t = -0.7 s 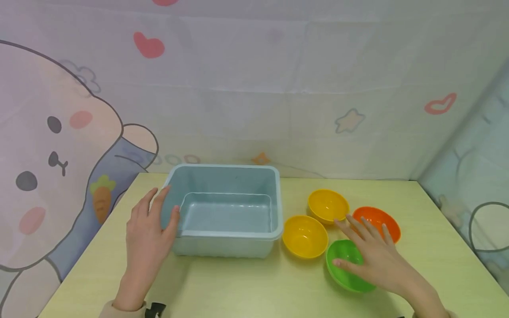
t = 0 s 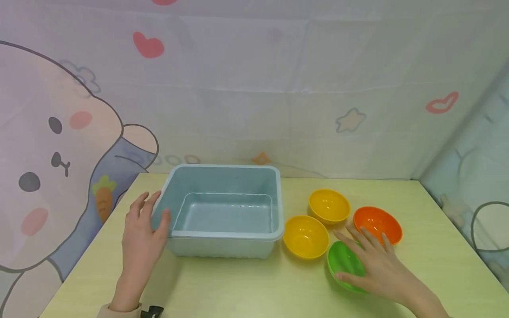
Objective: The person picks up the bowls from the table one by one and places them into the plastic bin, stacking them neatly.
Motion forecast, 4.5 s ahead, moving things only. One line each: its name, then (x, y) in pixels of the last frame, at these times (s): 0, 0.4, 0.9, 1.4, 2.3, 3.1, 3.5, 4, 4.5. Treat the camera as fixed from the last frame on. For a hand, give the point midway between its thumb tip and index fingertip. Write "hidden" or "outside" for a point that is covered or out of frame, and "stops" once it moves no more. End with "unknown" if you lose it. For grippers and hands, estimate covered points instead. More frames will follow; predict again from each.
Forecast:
right hand: (328, 247) (327, 252) (326, 257) (326, 259) (325, 257) (326, 259) (327, 259) (328, 258) (327, 255)

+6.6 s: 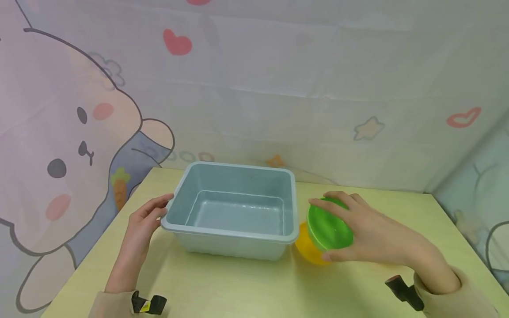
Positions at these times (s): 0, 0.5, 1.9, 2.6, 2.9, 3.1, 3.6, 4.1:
green plastic bowl: (334, 225) (319, 214) (278, 185) (258, 182) (250, 182) (245, 184) (237, 186) (234, 190)
right hand: (309, 224) (297, 215) (262, 189) (242, 185) (234, 185) (229, 183) (222, 185) (218, 187)

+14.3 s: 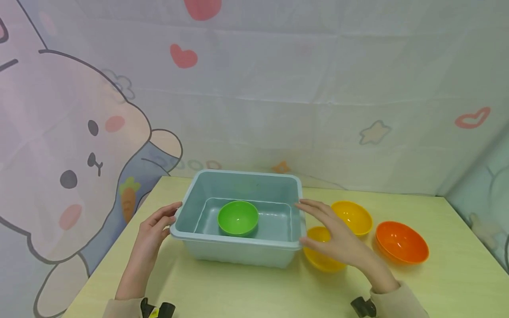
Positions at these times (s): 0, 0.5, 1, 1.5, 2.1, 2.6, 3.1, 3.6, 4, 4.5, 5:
right hand: (293, 218) (301, 220) (307, 227) (306, 235) (307, 238) (305, 239) stops

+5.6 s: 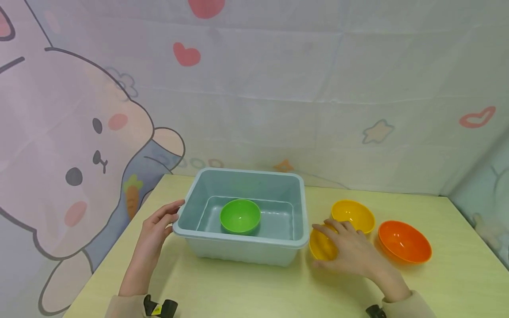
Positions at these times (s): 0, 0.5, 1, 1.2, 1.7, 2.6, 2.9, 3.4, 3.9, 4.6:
yellow plastic bowl: (332, 245) (333, 241) (334, 236) (335, 233) (336, 228) (333, 217) (331, 214) (325, 207) (313, 202) (297, 193)
right hand: (308, 238) (308, 236) (310, 230) (310, 228) (312, 224) (310, 215) (308, 212) (302, 206) (292, 202) (279, 195)

